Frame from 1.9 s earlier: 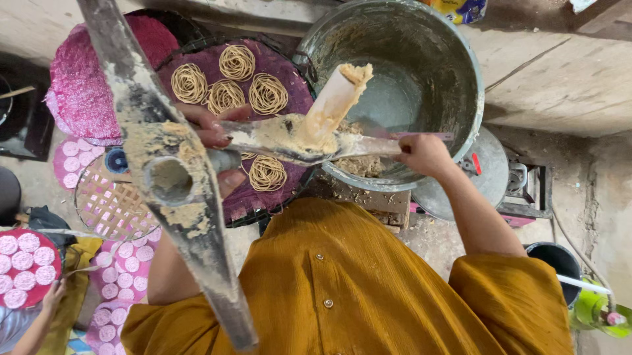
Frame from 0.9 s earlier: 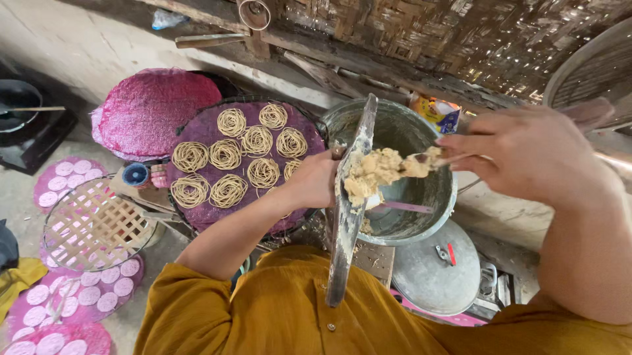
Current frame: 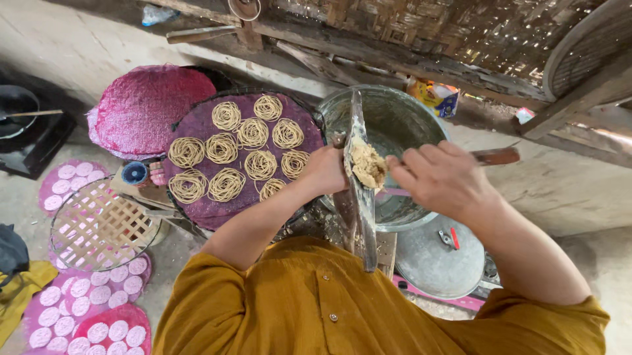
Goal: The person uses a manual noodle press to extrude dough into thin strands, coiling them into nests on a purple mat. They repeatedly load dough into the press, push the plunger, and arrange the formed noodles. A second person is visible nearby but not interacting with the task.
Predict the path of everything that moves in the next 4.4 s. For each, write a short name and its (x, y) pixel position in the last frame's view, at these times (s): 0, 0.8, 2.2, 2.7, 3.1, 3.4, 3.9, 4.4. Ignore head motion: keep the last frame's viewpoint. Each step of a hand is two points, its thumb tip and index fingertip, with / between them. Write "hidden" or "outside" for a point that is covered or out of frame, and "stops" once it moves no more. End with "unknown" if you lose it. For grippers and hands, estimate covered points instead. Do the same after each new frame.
wooden noodle press half with metal barrel: (361, 170) (337, 156) (362, 176) (329, 145) (355, 161) (358, 161) (352, 155) (343, 151)
wooden press handle with white plunger: (346, 207) (355, 200) (347, 214) (351, 193) (370, 203) (373, 201) (350, 196) (358, 198)
long wooden dough spatula: (434, 163) (423, 171) (445, 167) (454, 172) (405, 195) (418, 186) (406, 183) (410, 177)
left hand: (353, 174)/(348, 160) (338, 160)/(335, 151) (361, 181)/(355, 164) (337, 157)/(337, 139) (349, 176)/(346, 158) (351, 166)/(349, 157) (351, 163)/(343, 155) (348, 159)/(340, 146)
right hand: (412, 168)/(396, 160) (429, 179)/(437, 161) (428, 180)/(437, 172) (452, 177)/(462, 170) (403, 202)/(407, 194) (414, 190)/(421, 183) (402, 188)/(409, 180) (405, 180)/(411, 171)

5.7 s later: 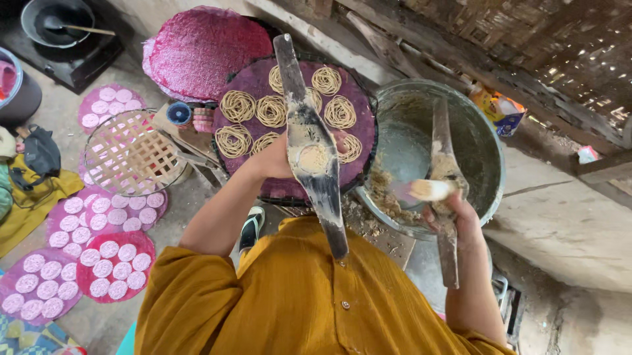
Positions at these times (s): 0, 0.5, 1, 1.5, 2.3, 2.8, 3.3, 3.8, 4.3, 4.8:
wooden noodle press half with metal barrel: (313, 158) (374, 162) (376, 184) (357, 179) (98, 201) (114, 183) (110, 173) (115, 178) (121, 174) (236, 97)
wooden press handle with white plunger: (445, 187) (459, 172) (448, 200) (385, 173) outside (42, 193) (40, 186) (50, 191) (57, 186) (270, 85)
round purple mat with noodle nests: (293, 128) (293, 128) (293, 128) (293, 128) (298, 129) (300, 130) (297, 129) (302, 127) (307, 126) (296, 119)
left hand: (325, 172)/(344, 139) (369, 181)/(369, 155) (366, 205)/(368, 182) (359, 201)/(354, 179) (122, 211)/(101, 169) (122, 197)/(103, 157) (120, 189)/(100, 149) (119, 190)/(97, 153) (125, 182)/(104, 146) (251, 119)/(244, 96)
right hand: (451, 191)/(427, 176) (437, 195)/(486, 151) (403, 235)/(470, 191) (355, 235)/(404, 165) (357, 108)/(368, 107) (357, 110)/(366, 112) (352, 98)/(363, 96) (354, 85)/(364, 84) (362, 94)/(374, 66) (283, 168)/(260, 135)

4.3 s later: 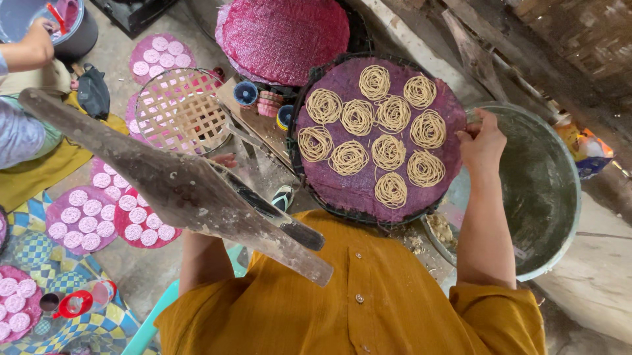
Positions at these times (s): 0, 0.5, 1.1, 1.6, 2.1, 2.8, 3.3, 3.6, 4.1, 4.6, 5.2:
wooden noodle press half with metal barrel: (232, 185) (340, 117) (523, 172) (552, 215) (530, 202) (538, 216) (544, 212) (415, 200) (421, 181) (413, 183) (391, 166)
wooden press handle with white plunger: (180, 192) (381, 114) (569, 213) (567, 270) (571, 245) (585, 259) (592, 254) (466, 207) (462, 187) (446, 189) (426, 188)
round crimson mesh mat: (284, 35) (284, 35) (282, 24) (278, 23) (257, 9) (363, 130) (388, 137) (373, 137) stops
left hand: (235, 195)/(221, 155) (344, 137)/(342, 111) (282, 49)/(282, 42) (279, 46)/(280, 53) outside (369, 202)/(383, 189) (418, 228)/(428, 184) (406, 72)/(498, 71) (409, 61)/(459, 34) (380, 48)/(434, 49) (360, 29)/(419, 27)
right hand: (454, 124)/(477, 98) (393, 215)/(356, 160) (505, 215)/(482, 200) (536, 250)/(508, 231) (491, 291)/(514, 232) (503, 312)/(518, 242) (508, 312)/(523, 239) (459, 305)/(427, 238) (495, 253)/(445, 221) (477, 256)/(452, 239) (441, 262)/(441, 225)

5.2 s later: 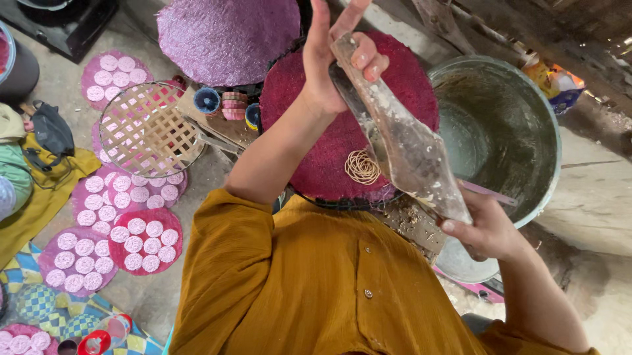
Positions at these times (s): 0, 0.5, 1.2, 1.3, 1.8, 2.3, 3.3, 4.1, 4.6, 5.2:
wooden noodle press half with metal barrel: (375, 141) (391, 159) (337, 138) (333, 139) (336, 143) (330, 159) (323, 94) (316, 94) (310, 112) (320, 111)
wooden press handle with white plunger: (415, 156) (421, 166) (362, 127) (361, 134) (370, 144) (358, 158) (349, 82) (341, 87) (332, 107) (340, 106)
left hand: (312, 3)/outside (350, 33)/(408, 30) outside (240, 8)/outside (235, 15)/outside (223, 35)/(281, 13) outside outside outside (307, 94)/(320, 79)
right hand: (444, 226)/(436, 188) (449, 229)/(443, 218) (403, 170)/(387, 174) (410, 175)/(394, 180) (414, 189)/(406, 187) (401, 204)/(394, 198) (403, 116)/(392, 131) (393, 123)/(391, 113) (383, 143)/(379, 134) (378, 145)/(373, 136)

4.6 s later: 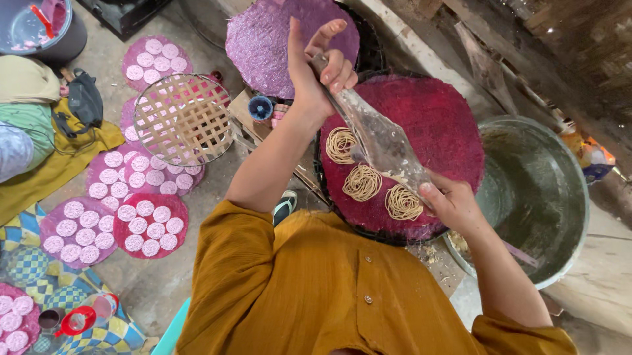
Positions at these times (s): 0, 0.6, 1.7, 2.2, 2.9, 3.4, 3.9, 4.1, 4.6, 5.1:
wooden noodle press half with metal barrel: (365, 146) (367, 143) (480, 194) (477, 233) (494, 205) (488, 227) (421, 259) (404, 253) (417, 250) (445, 227)
wooden press handle with white plunger: (387, 146) (387, 142) (507, 183) (572, 275) (575, 249) (557, 248) (467, 251) (450, 243) (461, 245) (474, 245)
long wooden dough spatula: (536, 297) (536, 297) (536, 297) (536, 297) (536, 297) (526, 282) (500, 269) (496, 264) (495, 254) (549, 269)
left hand: (290, 20)/(343, 25) (357, 125)/(371, 113) (462, 183)/(464, 170) (452, 220)/(457, 215) (509, 212)/(529, 193) (509, 244)/(529, 229) (439, 258)/(452, 247) (425, 203)/(427, 215) (413, 199)/(436, 212) (460, 236)/(452, 202)
right hand: (423, 185)/(418, 174) (418, 186)/(412, 175) (535, 203)/(532, 172) (586, 266)/(615, 244) (482, 254)/(491, 235) (495, 269)/(494, 271) (475, 265)/(474, 266) (465, 258)/(470, 260) (455, 246)/(455, 243) (508, 268)/(502, 255)

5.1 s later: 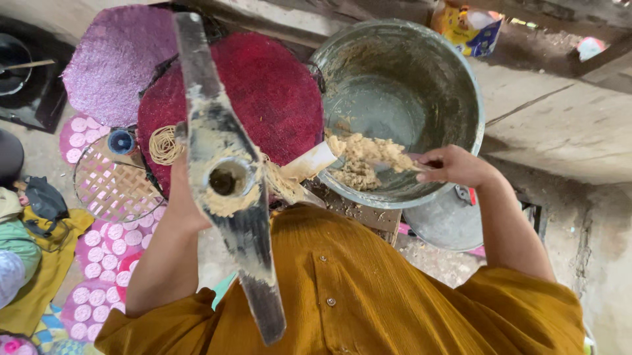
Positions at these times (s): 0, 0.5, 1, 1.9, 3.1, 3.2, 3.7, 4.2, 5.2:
wooden noodle press half with metal barrel: (227, 179) (338, 149) (337, 109) (325, 96) (342, 117) (338, 112) (328, 85) (335, 80) (258, 85)
wooden press handle with white plunger: (281, 182) (358, 174) (361, 157) (353, 150) (361, 155) (358, 157) (358, 140) (367, 145) (320, 151)
long wooden dough spatula: (420, 165) (440, 173) (373, 284) (481, 174) (391, 209) (396, 231) (409, 161) (409, 159) (443, 156)
left hand: (235, 183)/(240, 148) (340, 163)/(345, 133) (332, 124)/(328, 110) (324, 106)/(320, 96) (341, 127)/(335, 110) (330, 126)/(326, 110) (338, 96)/(335, 75) (344, 97)/(339, 82) (293, 114)/(295, 76)
right hand: (420, 178)/(418, 166) (462, 141)/(454, 112) (411, 141)/(407, 131) (472, 104)/(495, 91) (378, 143)/(376, 124) (393, 141)/(386, 130) (417, 131)/(429, 117) (420, 130)/(433, 122) (438, 135)/(451, 128)

